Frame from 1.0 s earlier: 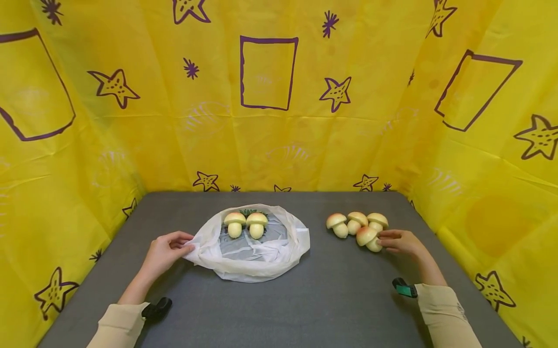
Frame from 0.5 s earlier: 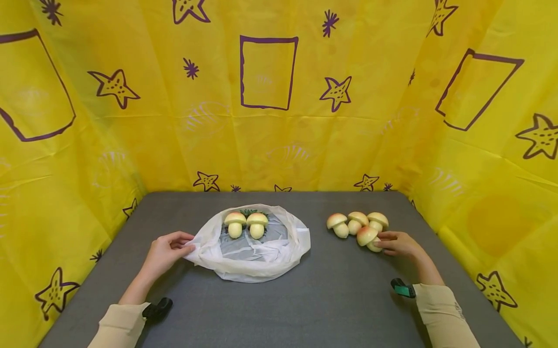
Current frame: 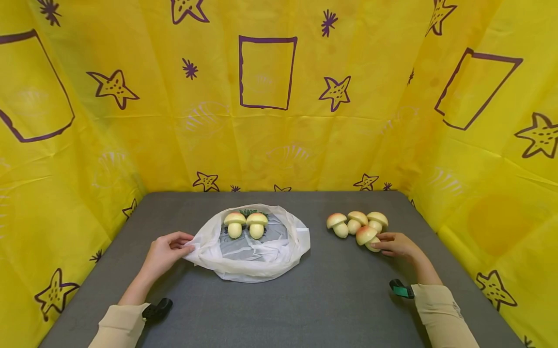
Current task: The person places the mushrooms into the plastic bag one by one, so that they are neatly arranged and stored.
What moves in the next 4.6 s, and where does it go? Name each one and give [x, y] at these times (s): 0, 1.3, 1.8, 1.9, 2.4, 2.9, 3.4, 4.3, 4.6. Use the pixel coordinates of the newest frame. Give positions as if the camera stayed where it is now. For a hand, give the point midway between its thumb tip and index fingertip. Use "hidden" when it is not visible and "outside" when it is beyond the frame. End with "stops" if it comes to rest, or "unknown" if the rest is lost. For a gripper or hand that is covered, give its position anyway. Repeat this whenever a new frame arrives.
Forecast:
cream toy mushroom with reddish cap: [369, 239] [368, 242] [367, 241] [367, 241] [363, 240] [358, 238] [350, 238] [335, 233] [329, 230]
right hand: [373, 244] [371, 248] [370, 248] [370, 248] [366, 246] [360, 245] [350, 247] [337, 242] [331, 240]

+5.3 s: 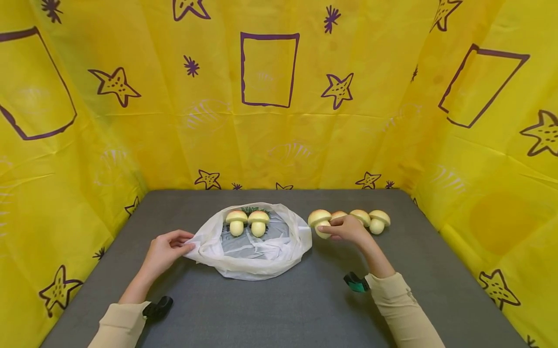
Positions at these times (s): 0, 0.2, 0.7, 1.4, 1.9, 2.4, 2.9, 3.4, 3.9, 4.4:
cream toy mushroom with reddish cap: [321, 223] [317, 222] [307, 218] [293, 214] [283, 210] [278, 211] [280, 216] [282, 219] stops
right hand: [325, 233] [319, 231] [306, 227] [290, 223] [280, 215] [274, 220] [275, 224] [277, 228] stops

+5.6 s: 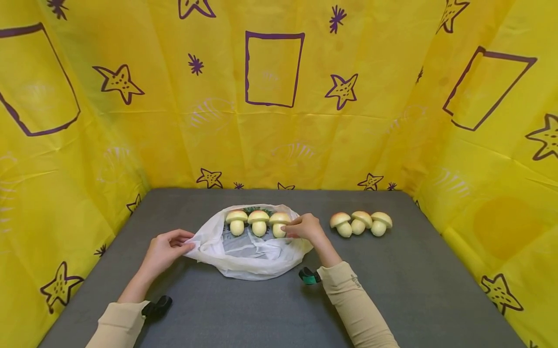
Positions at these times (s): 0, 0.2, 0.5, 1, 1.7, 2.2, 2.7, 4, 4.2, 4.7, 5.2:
right hand: [281, 230] [284, 228] [291, 225] [311, 222] [340, 219] [356, 221] [371, 223] [383, 230] stops

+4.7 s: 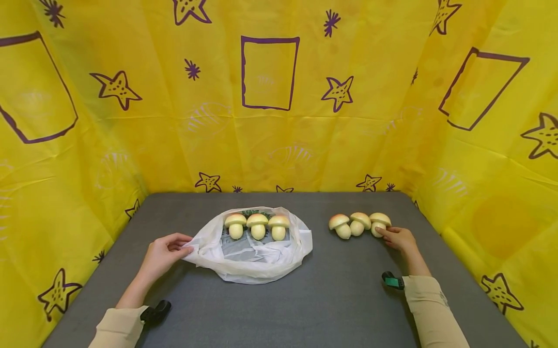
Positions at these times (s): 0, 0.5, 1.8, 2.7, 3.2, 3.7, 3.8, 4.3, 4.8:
cream toy mushroom with yellowish cap: [379, 224] [379, 224] [381, 225] [362, 218] [343, 215] [325, 215] [322, 215] [303, 217] [288, 220]
right hand: [381, 231] [382, 231] [382, 232] [364, 225] [345, 222] [327, 223] [324, 223] [304, 226] [289, 227]

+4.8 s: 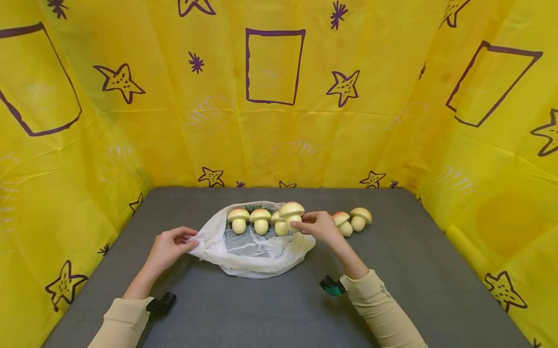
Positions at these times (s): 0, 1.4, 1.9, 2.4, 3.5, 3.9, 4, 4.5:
cream toy mushroom with yellowish cap: [292, 216] [248, 232] [242, 240] [238, 241] [233, 242] stops
right hand: [293, 223] [248, 244] [241, 252] [236, 254] [232, 253] [233, 253] [235, 251] [253, 240]

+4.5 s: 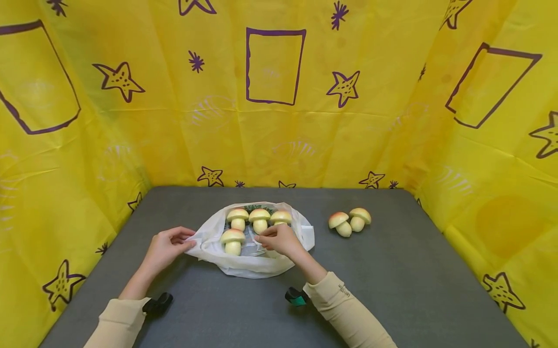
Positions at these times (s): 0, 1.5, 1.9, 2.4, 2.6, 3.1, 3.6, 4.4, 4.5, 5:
right hand: [252, 240] [301, 223] [313, 221] [327, 219] [333, 219] [343, 219] [355, 221] [361, 226] stops

